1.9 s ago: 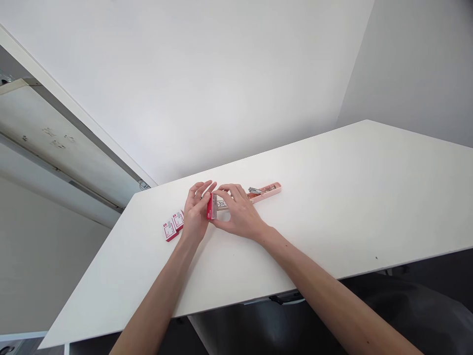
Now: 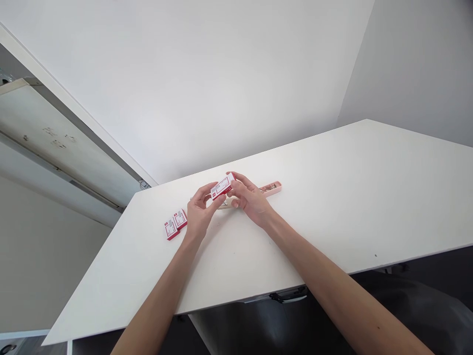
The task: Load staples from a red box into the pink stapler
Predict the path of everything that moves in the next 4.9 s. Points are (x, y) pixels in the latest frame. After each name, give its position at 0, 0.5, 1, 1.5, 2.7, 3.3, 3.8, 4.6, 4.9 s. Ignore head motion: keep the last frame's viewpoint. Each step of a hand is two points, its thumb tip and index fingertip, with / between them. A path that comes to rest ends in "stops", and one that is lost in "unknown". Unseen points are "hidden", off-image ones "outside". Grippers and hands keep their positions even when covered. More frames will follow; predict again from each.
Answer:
red staple box: (222, 186) (215, 185) (203, 189) (201, 190) (198, 190) (207, 191) (207, 190) (204, 220) (193, 217)
strip of staples: hidden hidden hidden (218, 206) hidden (222, 232) stops
left hand: (224, 196)/(218, 183) (214, 191)/(213, 184) (193, 184)/(201, 177) (191, 183)/(200, 179) (186, 183)/(197, 182) (198, 184)/(207, 180) (197, 184)/(208, 181) (199, 197)/(198, 190) (206, 206)/(210, 208)
right hand: (231, 183)/(227, 174) (236, 177)/(232, 172) (222, 190)/(218, 190) (217, 205)/(216, 201) (223, 229)/(231, 232) (216, 196)/(222, 211) (220, 193)/(219, 207) (219, 198)/(223, 206) (209, 225)/(217, 227)

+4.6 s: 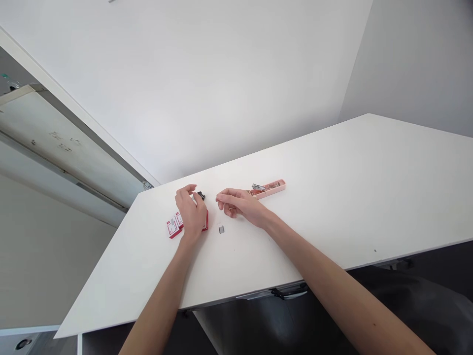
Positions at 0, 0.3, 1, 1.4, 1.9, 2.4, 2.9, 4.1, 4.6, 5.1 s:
pink stapler: (253, 193) (253, 193) (253, 193) (253, 193) (253, 193) (253, 193) (249, 196) (277, 236) stops
strip of staples: (221, 230) (221, 230) (221, 230) (221, 230) (222, 226) (210, 218) (210, 215) (295, 229) (285, 228) (286, 229)
left hand: (199, 196)/(198, 189) (206, 204)/(210, 207) (208, 207)/(212, 210) (207, 201)/(215, 204) (208, 196)/(216, 195) (211, 198)/(217, 195) (231, 209)/(236, 203) (264, 241)/(268, 234) stops
right hand: (217, 196)/(221, 204) (208, 222)/(217, 225) (220, 220)/(223, 221) (218, 236)/(223, 228) (218, 233)/(223, 231) (212, 222)/(209, 220) (218, 215)/(215, 212) (310, 229)/(302, 227) (294, 227)/(295, 224) (294, 225)/(296, 222)

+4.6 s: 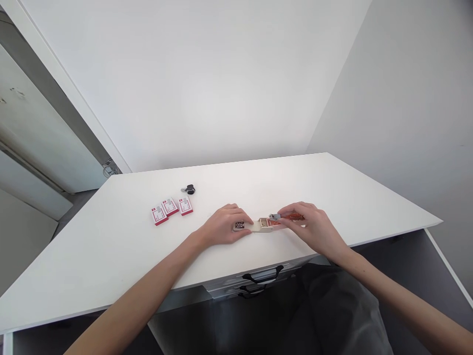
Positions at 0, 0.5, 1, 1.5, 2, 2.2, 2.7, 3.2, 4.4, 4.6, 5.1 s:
pink stapler: (268, 224) (268, 223) (268, 223) (273, 219) (275, 215) (263, 210) (256, 212) (266, 191) (269, 195) stops
red staple box: (186, 205) (186, 205) (186, 205) (186, 205) (186, 205) (186, 205) (186, 205) (186, 205) (257, 206) (264, 205) (273, 206)
left hand: (251, 232)/(254, 227) (250, 232)/(253, 226) (251, 231)/(253, 225) (252, 228)/(255, 223) (253, 226)/(253, 211) (254, 226)/(252, 205) (256, 226)/(251, 196) (244, 209)/(241, 189) (250, 229)/(254, 206) (254, 228)/(261, 205) (202, 213)/(196, 195)
right hand: (280, 218)/(279, 218) (279, 217)/(280, 217) (279, 216)/(279, 218) (293, 218)/(290, 210) (292, 206)/(289, 196) (265, 205)/(266, 202) (256, 216)/(249, 204) (269, 199)/(266, 181) (284, 217)/(275, 203) stops

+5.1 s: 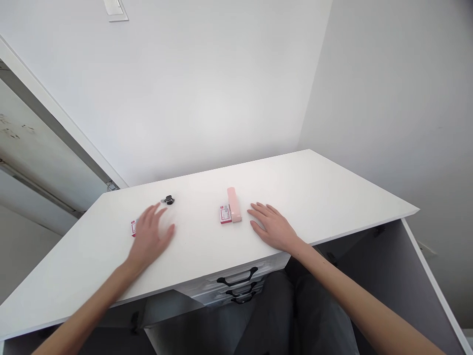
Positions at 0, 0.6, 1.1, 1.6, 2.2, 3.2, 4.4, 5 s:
red staple box: (135, 228) (145, 229) (203, 217) (212, 213) (223, 207) (227, 209) stops
red staple box: (153, 220) (157, 222) (215, 214) (225, 210) (229, 218) stops
black-headed key: (169, 200) (169, 200) (169, 200) (169, 200) (169, 200) hidden (220, 199) (226, 198)
left hand: (173, 225)/(168, 209) (162, 227)/(154, 211) (215, 223)/(212, 201) (227, 223)/(221, 195) (228, 207)/(223, 189) (193, 199)/(179, 188) (211, 211)/(211, 192) (212, 211)/(216, 196)

